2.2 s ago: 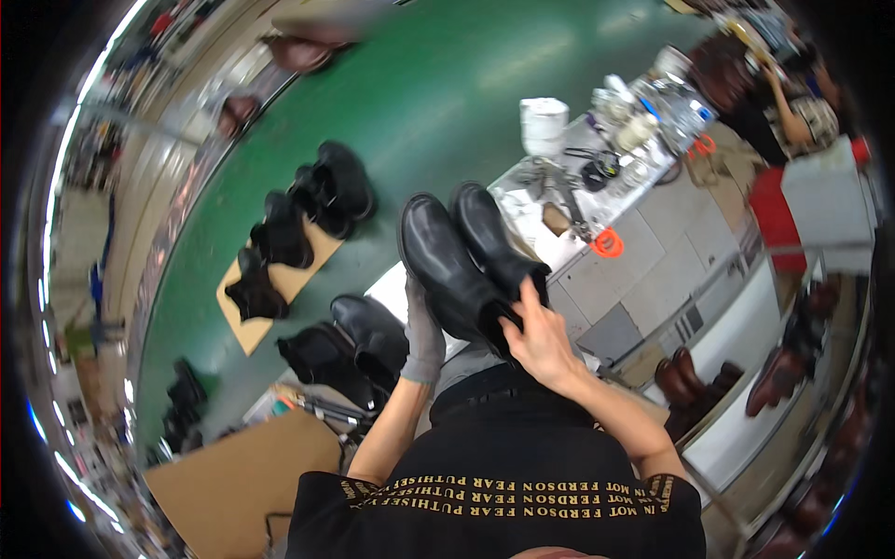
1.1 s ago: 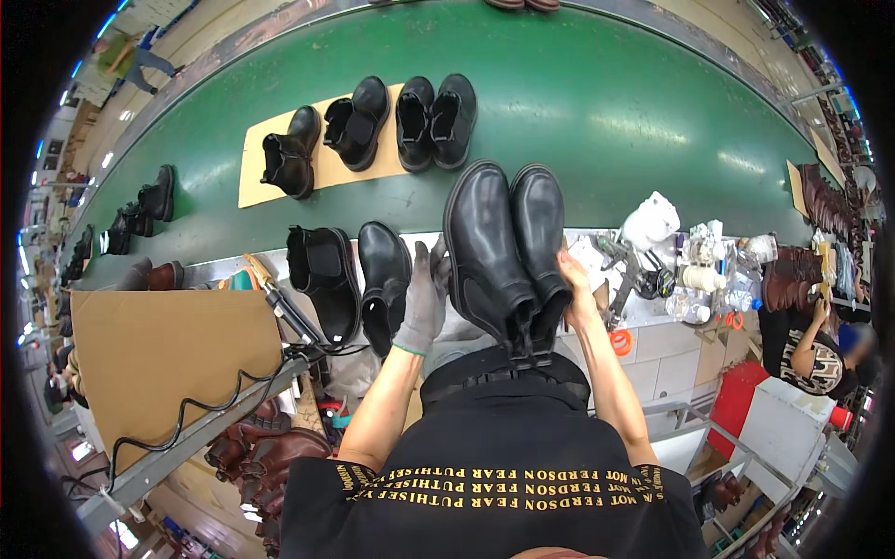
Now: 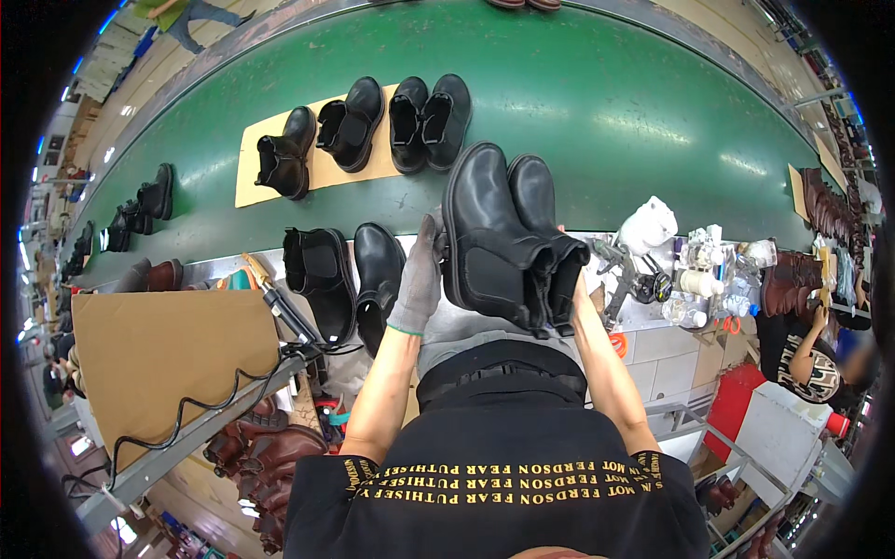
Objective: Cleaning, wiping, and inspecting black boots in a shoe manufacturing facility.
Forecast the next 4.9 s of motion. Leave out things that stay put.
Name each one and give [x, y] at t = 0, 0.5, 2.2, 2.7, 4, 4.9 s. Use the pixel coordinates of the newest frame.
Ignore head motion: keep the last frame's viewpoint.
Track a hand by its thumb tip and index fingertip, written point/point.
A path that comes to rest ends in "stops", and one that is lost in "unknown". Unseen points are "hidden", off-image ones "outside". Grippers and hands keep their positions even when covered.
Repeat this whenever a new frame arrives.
black leather ankle boot: [489, 235] [481, 254] [465, 214] [456, 214] [451, 217] [439, 245]
black leather ankle boot: [545, 231] [526, 237] [492, 206] [518, 195] [535, 226] [557, 253]
left hand: [425, 221]/[445, 211] [431, 244]/[453, 245] [421, 213]/[452, 203] [440, 204]/[464, 193] [428, 226]/[452, 210] [444, 250]/[466, 242]
right hand: [564, 233]/[536, 233] [547, 248]/[525, 244] [582, 215]/[546, 210] [551, 192]/[535, 196] [559, 212]/[531, 210] [528, 247]/[518, 250]

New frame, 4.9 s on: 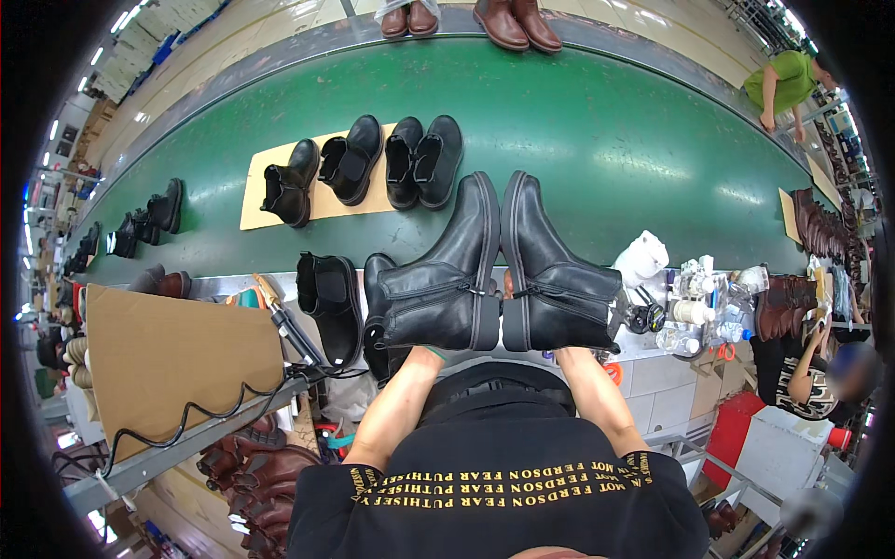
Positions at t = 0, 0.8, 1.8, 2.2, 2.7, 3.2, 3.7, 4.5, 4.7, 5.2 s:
black leather ankle boot: [445, 277] [445, 295] [461, 319] [465, 318] [468, 321] [456, 315] [430, 301] [534, 294] [527, 271] [497, 213]
black leather ankle boot: [552, 277] [513, 314] stops
left hand: [449, 281]/[470, 274] [427, 287]/[455, 274] [468, 279]/[426, 239] [470, 281]/[427, 238] [471, 281]/[437, 238] [455, 263]/[437, 228] [425, 231]/[426, 201] [483, 233]/[512, 224] [491, 247]/[501, 224] [464, 209]/[484, 205]
right hand: [529, 278]/[519, 281] [530, 260]/[537, 242] [478, 265]/[468, 228] [487, 268]/[474, 231] [484, 275]/[479, 238] [508, 255]/[501, 229] [529, 320]/[523, 292] [571, 235]/[571, 197] [589, 247]/[583, 234] [558, 329]/[558, 319]

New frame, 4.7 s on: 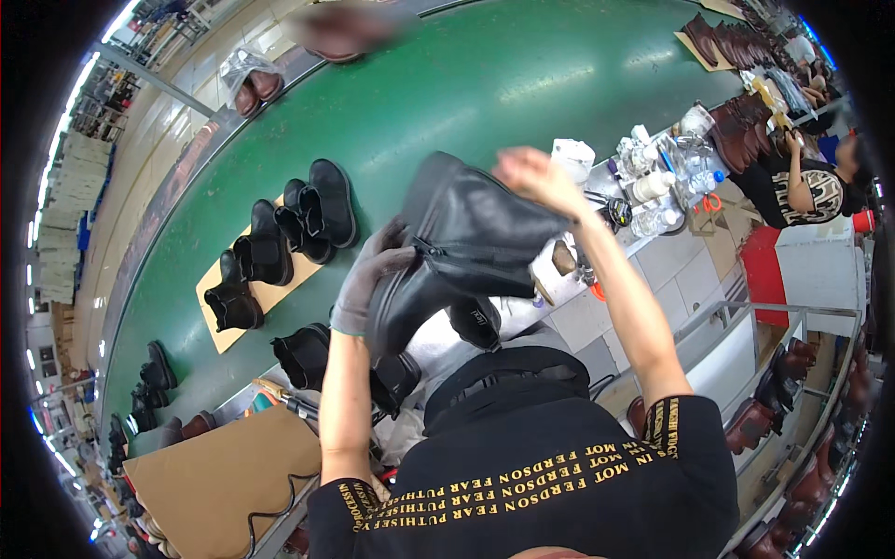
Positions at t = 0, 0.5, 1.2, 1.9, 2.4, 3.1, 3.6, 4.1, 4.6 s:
black leather ankle boot: [454, 245] [402, 210] [385, 221] [415, 211] [520, 205] [532, 202] [522, 200] [518, 221] [536, 251]
white wiping cloth: [496, 289] [496, 289] [519, 266] [608, 293] [666, 255] [721, 257] [684, 272] [688, 280] [636, 335]
clear plastic bottle: [654, 221] [654, 221] [654, 221] [654, 221] [660, 222] [756, 235] [671, 229] stops
left hand: [404, 244]/[410, 217] [370, 225]/[387, 210] [352, 238]/[374, 218] [384, 236]/[410, 211] [492, 206]/[507, 190] [497, 192]/[515, 182] [480, 203]/[494, 188] [480, 236]/[488, 216] [520, 278]/[497, 263]
right hand: [502, 188]/[493, 179] [533, 276]/[529, 266] [528, 245]/[527, 250] [610, 267]/[611, 273] [666, 224]/[659, 210] [694, 259]/[730, 253] [682, 237]/[679, 221] [657, 253]/[659, 233] [588, 313]/[590, 304]

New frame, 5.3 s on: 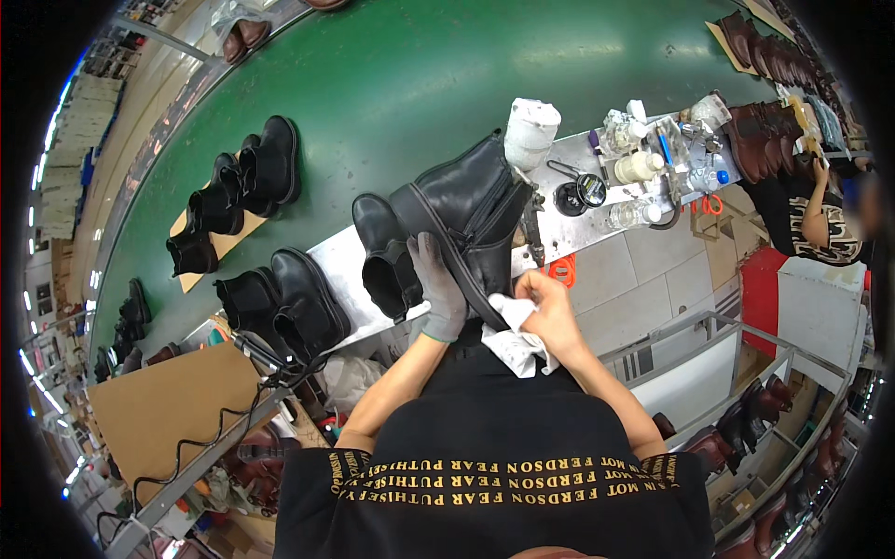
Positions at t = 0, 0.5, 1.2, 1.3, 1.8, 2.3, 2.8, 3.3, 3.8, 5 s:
white wiping cloth: [517, 341] [516, 338] [511, 337] [510, 340] [510, 344] [511, 344] [501, 329] [510, 342] [527, 347] [643, 240]
left hand: [445, 253]/[421, 232] [433, 240]/[429, 220] [422, 231]/[441, 213] [424, 229]/[446, 211] [425, 235]/[438, 216] [445, 241]/[438, 224] [456, 255]/[434, 230] [457, 253]/[435, 227] [421, 225]/[437, 212] [400, 198]/[452, 185]
right hand: [510, 305]/[522, 300] [510, 304]/[525, 300] [515, 311]/[521, 301] [512, 310]/[516, 301] [509, 309]/[518, 304] [509, 309]/[516, 300] [503, 291]/[511, 284] [510, 296]/[518, 291] [526, 327]/[536, 320] [661, 217]/[657, 200]

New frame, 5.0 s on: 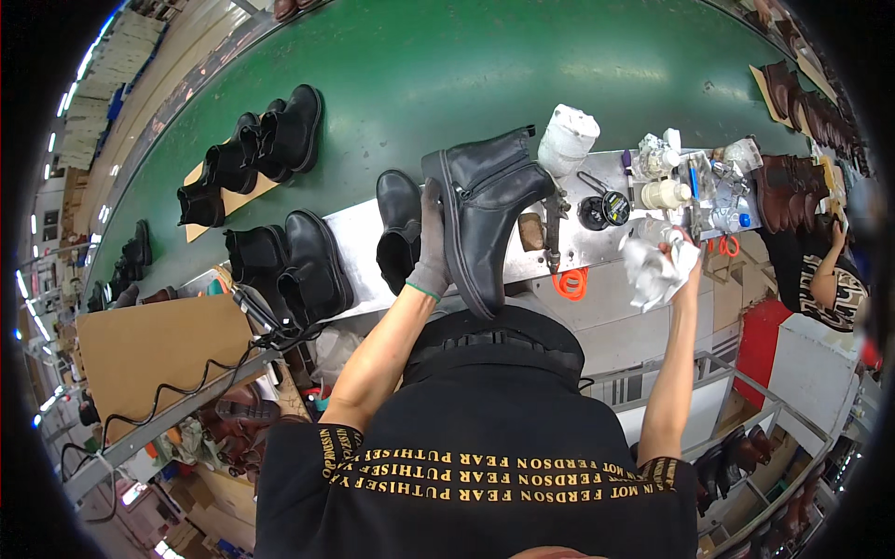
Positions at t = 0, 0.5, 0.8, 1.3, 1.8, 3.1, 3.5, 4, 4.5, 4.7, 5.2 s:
white wiping cloth: [656, 267] [537, 336] [522, 325] [527, 335] [524, 314] [513, 312] stops
left hand: [429, 180]/[483, 177] [442, 188]/[478, 184] [442, 192]/[475, 186] [448, 201]/[465, 190] [457, 212]/[449, 188] [451, 201]/[476, 192] [447, 200]/[470, 189] [442, 195]/[473, 188] [441, 199]/[467, 190] [447, 197]/[476, 190] [446, 195]/[478, 187]
right hand: [677, 248]/[676, 231] [513, 323]/[507, 296] [497, 312]/[488, 291] [497, 312]/[493, 303] [507, 286]/[491, 274] [495, 286]/[487, 275] [493, 292]/[487, 280] stops

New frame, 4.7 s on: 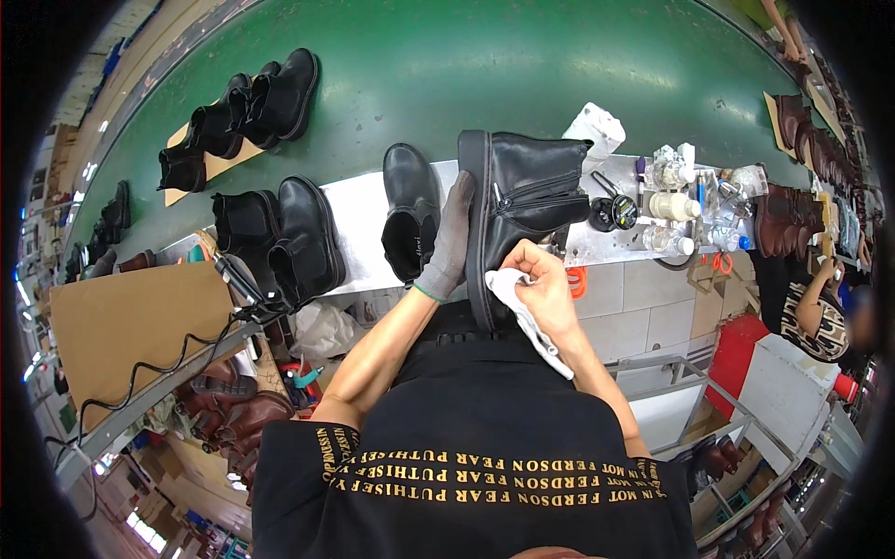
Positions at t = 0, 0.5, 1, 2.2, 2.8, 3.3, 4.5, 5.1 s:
black leather ankle boot: [513, 210] [513, 209] [510, 208] [492, 204] [503, 208] stops
left hand: [465, 182]/[495, 178] [466, 179]/[498, 176] [465, 185]/[473, 171] [452, 198]/[450, 178] [471, 208]/[463, 181] [465, 203]/[467, 180] [475, 207]/[474, 181] [475, 208]/[470, 190]

